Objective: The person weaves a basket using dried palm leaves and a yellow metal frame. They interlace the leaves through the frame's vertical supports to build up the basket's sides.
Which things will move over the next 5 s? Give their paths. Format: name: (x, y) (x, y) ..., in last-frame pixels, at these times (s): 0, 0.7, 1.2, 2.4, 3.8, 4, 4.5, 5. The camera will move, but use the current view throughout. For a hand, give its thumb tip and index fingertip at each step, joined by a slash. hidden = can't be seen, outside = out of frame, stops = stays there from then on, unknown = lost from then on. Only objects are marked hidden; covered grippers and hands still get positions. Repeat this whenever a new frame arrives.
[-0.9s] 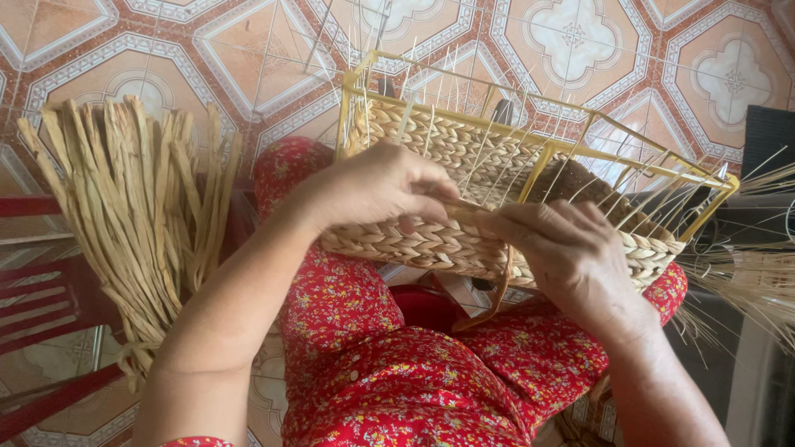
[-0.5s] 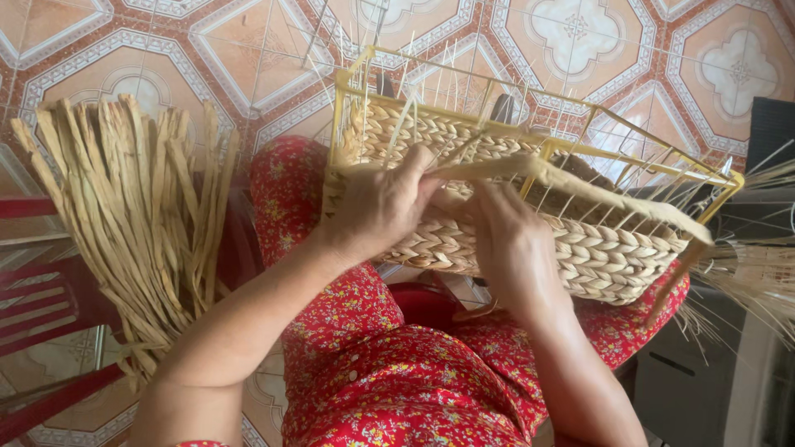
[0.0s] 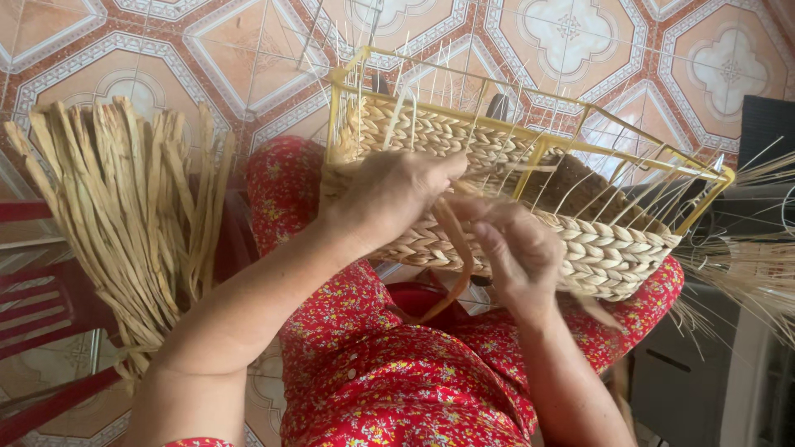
dried palm leaf strand with brown tip: (463, 258) (456, 256) (544, 192) (480, 286) (468, 253) (468, 254) (456, 281) (603, 176)
long tan dried palm leaf strand: (578, 298) (530, 363) (518, 300) (537, 224) (659, 287) (652, 349) (623, 266) (654, 276)
left hand: (451, 170)/(445, 179) (440, 185)/(428, 171) (466, 186)/(455, 192) (445, 164)/(447, 164) (478, 188)/(491, 191) (482, 200)/(485, 201) (492, 199)/(486, 185) (491, 188)/(482, 187)
right hand: (468, 222)/(470, 206) (465, 238)/(482, 223) (553, 202)/(549, 195) (509, 223)/(531, 209) (500, 224)/(531, 185) (494, 222)/(521, 212) (470, 250)/(488, 243) (538, 217)/(543, 209)

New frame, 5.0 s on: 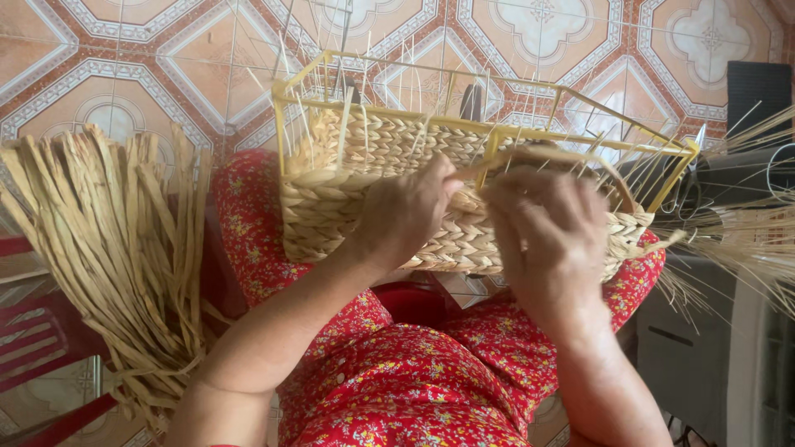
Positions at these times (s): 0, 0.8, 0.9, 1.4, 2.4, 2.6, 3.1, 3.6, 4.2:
dried palm leaf strand with brown tip: (559, 155) (491, 197) (536, 288) (468, 230) (435, 62) (459, 64) (419, 84) (517, 179) (582, 266)
long tan dried palm leaf strand: (627, 251) (495, 285) (497, 287) (604, 298) (497, 297) (522, 271) (514, 271) (507, 264) (506, 271)
left hand: (455, 179)/(446, 179) (460, 189)/(461, 187) (462, 192)/(459, 191) (449, 189)/(454, 172) (458, 177)/(454, 173) (465, 176)/(462, 186) (464, 186)/(466, 189) (273, 170)/(264, 143) (444, 214)/(473, 199)
right hand: (494, 204)/(498, 196) (497, 203)/(514, 174) (502, 212)/(508, 193) (454, 246)/(483, 225) (487, 166)/(493, 153) (498, 173)/(487, 146) (503, 202)/(499, 189) (552, 224)/(548, 228) (593, 261)/(573, 252)

